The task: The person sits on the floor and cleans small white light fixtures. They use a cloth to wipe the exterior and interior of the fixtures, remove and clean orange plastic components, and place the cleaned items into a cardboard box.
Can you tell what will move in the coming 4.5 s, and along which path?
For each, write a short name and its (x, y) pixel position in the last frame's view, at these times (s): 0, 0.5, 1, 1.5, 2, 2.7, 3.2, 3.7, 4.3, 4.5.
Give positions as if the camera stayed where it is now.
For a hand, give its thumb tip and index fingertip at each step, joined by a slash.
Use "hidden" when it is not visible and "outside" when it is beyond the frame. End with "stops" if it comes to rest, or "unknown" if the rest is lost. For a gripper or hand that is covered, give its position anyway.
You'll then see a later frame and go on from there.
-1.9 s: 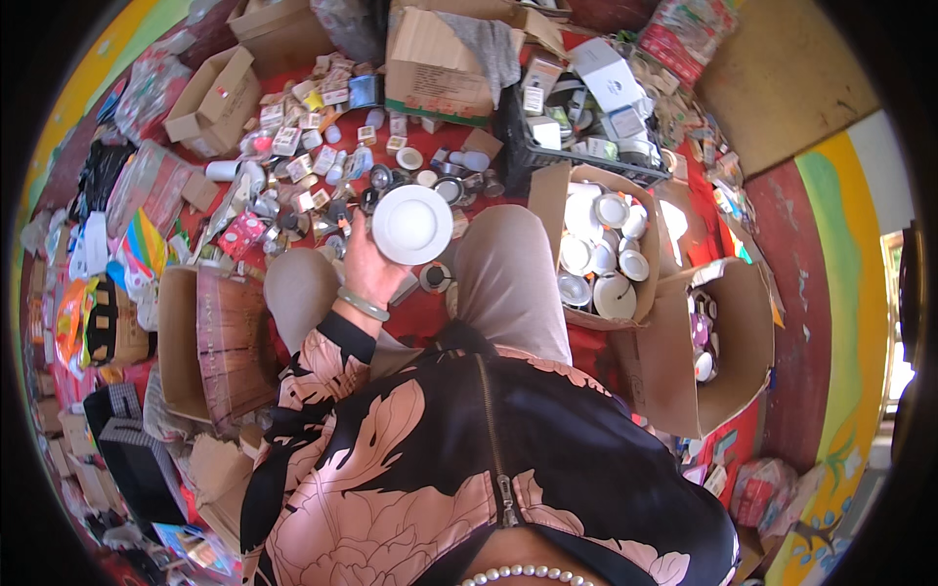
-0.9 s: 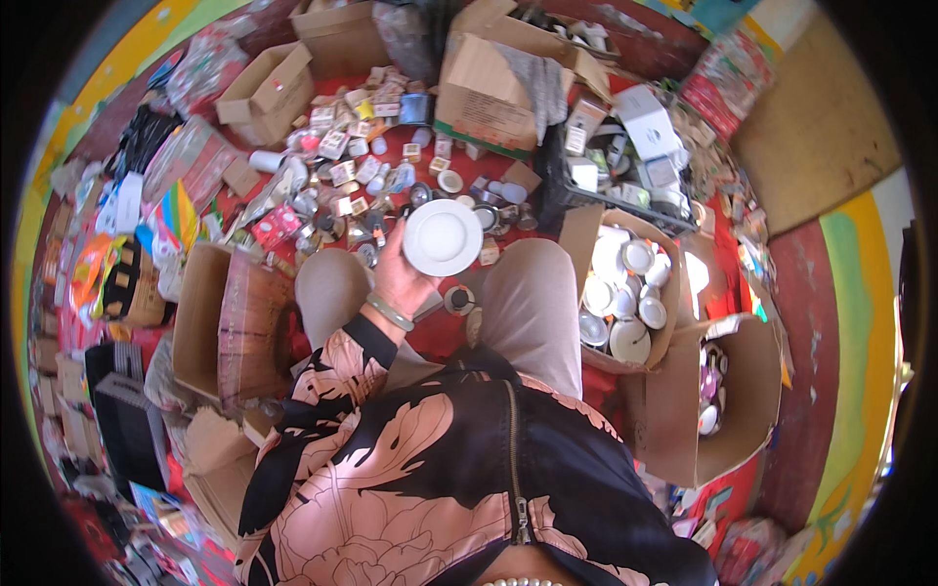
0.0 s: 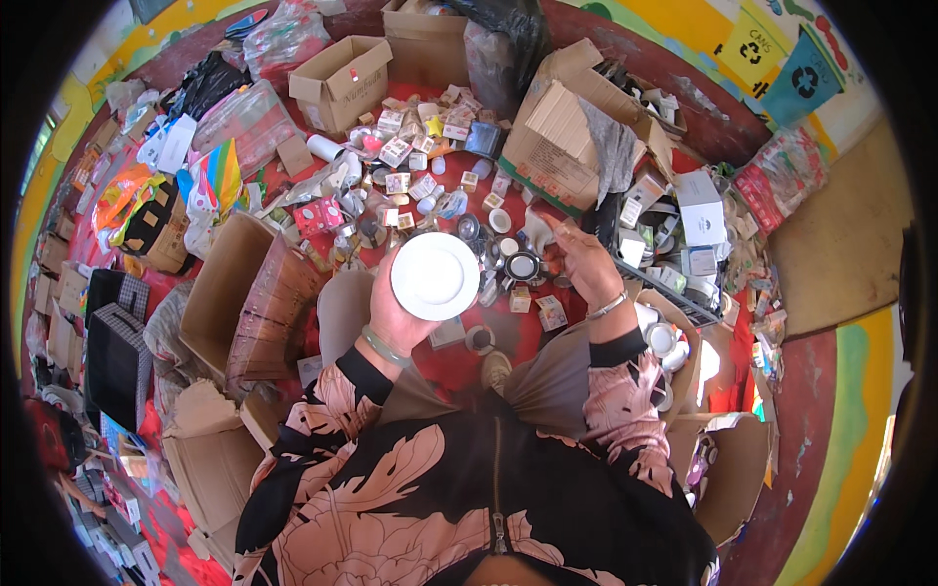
round white light fixture: (434, 275) (453, 281) (463, 298) (460, 291) (467, 289) (468, 307) (468, 320) (461, 294) stops
off-white wiping cloth: (554, 259) (562, 268) (450, 309) (474, 320) (466, 339) (494, 290) (460, 280) (540, 285) (474, 272) (462, 284)
left hand: (398, 246)/(447, 237) (425, 251)/(466, 243) (447, 277)/(478, 265) (426, 269)/(467, 250) (435, 272)/(469, 251) (445, 289)/(478, 261) (435, 281)/(471, 262) (424, 265)/(468, 248) (433, 264)/(481, 246) (433, 266)/(480, 249)
right hand: (560, 235)/(542, 222) (610, 224)/(582, 208) (470, 326)/(471, 275) (481, 314)/(484, 265) (466, 342)/(471, 287) (456, 309)/(461, 248) (469, 278)/(472, 236) (568, 267)/(559, 237) (487, 298)/(487, 273) (470, 310)/(464, 297)

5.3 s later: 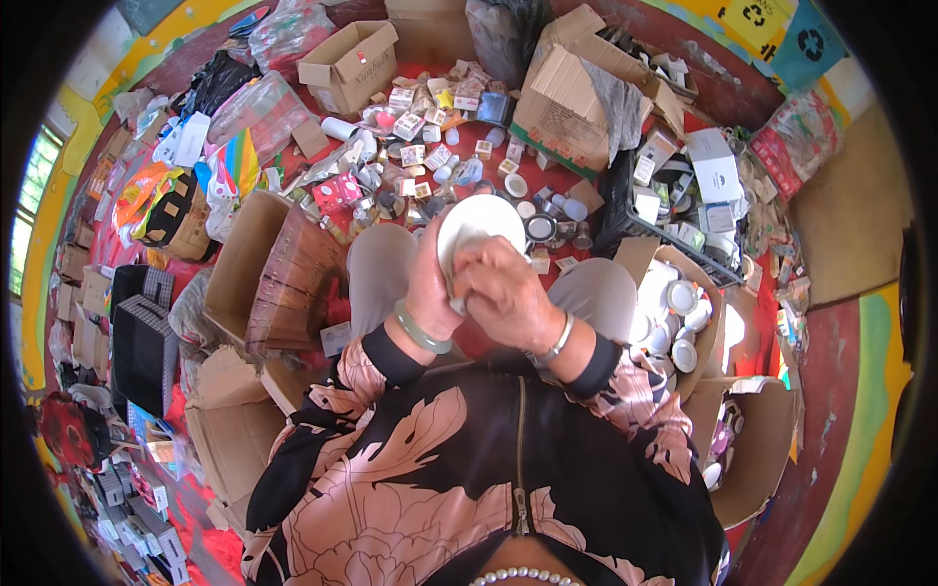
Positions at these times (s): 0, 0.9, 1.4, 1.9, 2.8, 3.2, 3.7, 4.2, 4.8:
round white light fixture: (482, 237) (471, 225) (478, 223) (465, 263) (453, 235) (462, 237) (476, 214) (465, 250) (497, 269)
off-white wiping cloth: (465, 264) (490, 252) (480, 227) (499, 197) (545, 223) (518, 233) (494, 248) (567, 212) (548, 276)
left hand: (440, 220)/(480, 207) (424, 215)/(459, 198) (428, 221)/(462, 203) (430, 223)/(467, 206) (403, 209)/(448, 182) (412, 210)/(449, 192) (454, 232)/(473, 193) (410, 227)/(474, 213) (481, 265)/(485, 230)
right hand: (475, 288)/(468, 287) (452, 306)/(425, 261) (453, 287)/(427, 238) (467, 250)/(447, 206) (577, 202)/(555, 198) (507, 231)/(509, 212) (504, 273)/(493, 251) (587, 205)/(570, 189) (549, 263)/(541, 248)

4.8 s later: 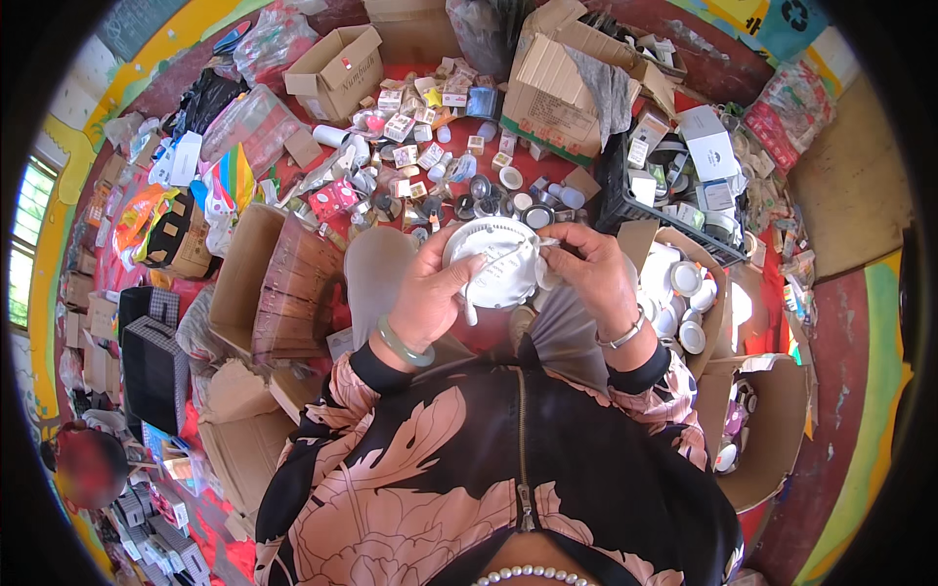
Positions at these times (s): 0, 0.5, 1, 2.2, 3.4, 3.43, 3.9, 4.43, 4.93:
round white light fixture: (492, 262) (518, 305) (490, 274) (484, 246) (486, 240) (486, 239) (502, 247) (492, 240) (485, 233)
off-white wiping cloth: (545, 267) (512, 283) (543, 286) (521, 292) (499, 310) (498, 308) (587, 222) (504, 234) (511, 229)
left hand: (476, 259)/(479, 224) (517, 305)/(513, 275) (477, 271)/(472, 246) (459, 247)/(455, 217) (460, 235)/(463, 212) (459, 233)/(461, 211) (479, 240)/(488, 216) (441, 221)/(500, 207) (419, 220)/(486, 203)
right hand: (545, 253)/(537, 239) (534, 273)/(520, 261) (540, 270)/(535, 255) (539, 250)/(529, 238) (522, 281)/(517, 258) (518, 284)/(513, 260) (597, 221)/(599, 196) (511, 294)/(508, 232) (514, 295)/(509, 242)

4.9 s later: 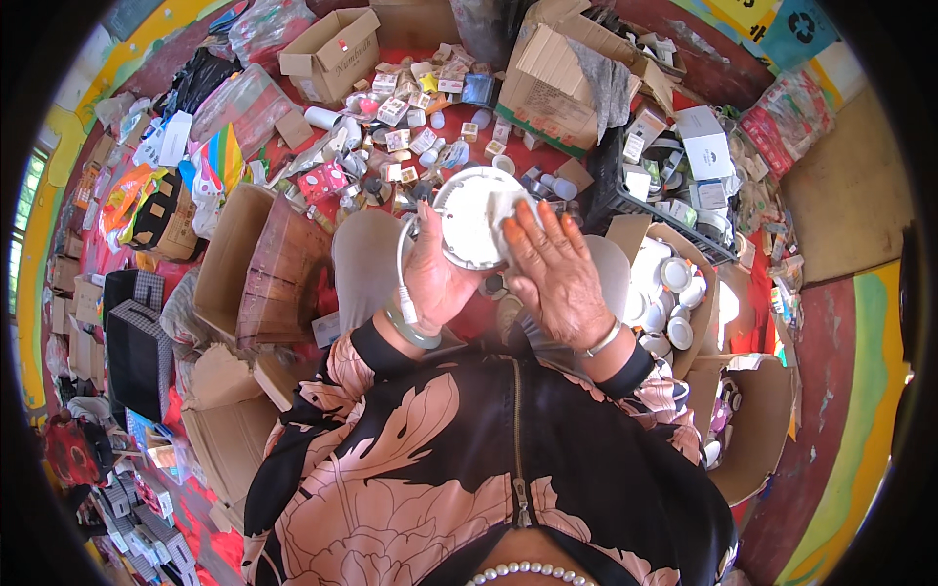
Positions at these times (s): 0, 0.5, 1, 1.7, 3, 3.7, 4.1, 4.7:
round white light fixture: (482, 217) (484, 217) (489, 220) (485, 216) (494, 215) (510, 249) (525, 308) (513, 226)
off-white wiping cloth: (509, 214) (501, 216) (501, 221) (548, 232) (524, 270) (565, 284) (583, 317) (538, 285)
left hand: (415, 202)/(483, 187) (419, 199)/(491, 185) (440, 205)/(493, 188) (439, 191)/(492, 183) (460, 213)/(485, 191) (484, 254)/(505, 221) (514, 321)/(544, 267) (486, 253)/(493, 212)
right hand: (509, 282)/(506, 227) (507, 276)/(504, 221) (515, 271)/(510, 219) (565, 247)/(556, 224) (541, 241)/(537, 208) (566, 245)/(563, 230) (577, 295)/(566, 283) (562, 242)/(551, 237)

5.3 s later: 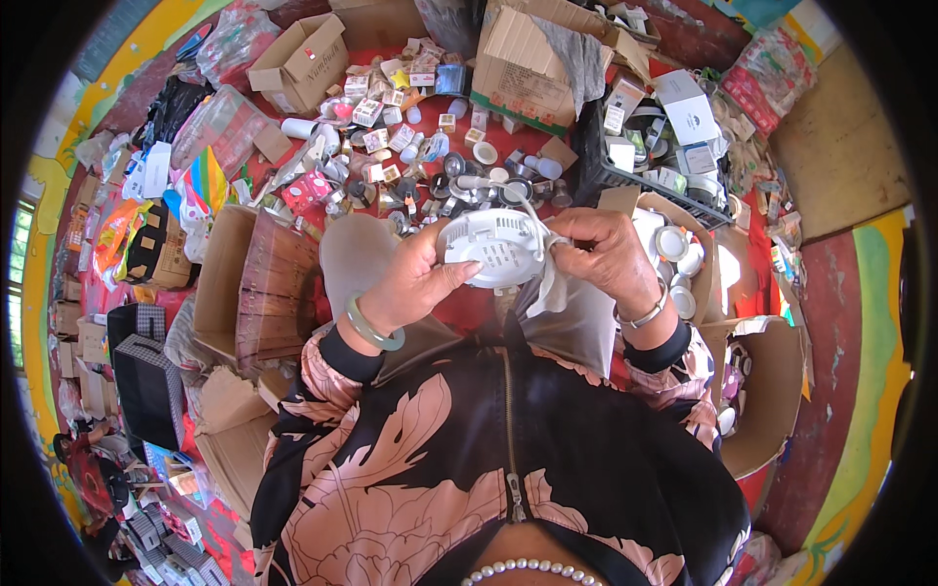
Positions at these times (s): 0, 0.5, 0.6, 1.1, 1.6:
round white light fixture: (492, 249) (498, 305) (497, 307) (483, 302) (487, 313)
off-white wiping cloth: (550, 281) (556, 308) (552, 307) (513, 266) (503, 269)
left hand: (475, 267)/(483, 231) (482, 308)/(498, 273) (482, 307)/(497, 274) (477, 303)/(486, 280) (480, 313)/(493, 294)
right hand: (556, 250)/(543, 233) (534, 282)/(520, 273) (524, 277)/(518, 273) (515, 261)/(504, 260) (507, 267)/(500, 249)

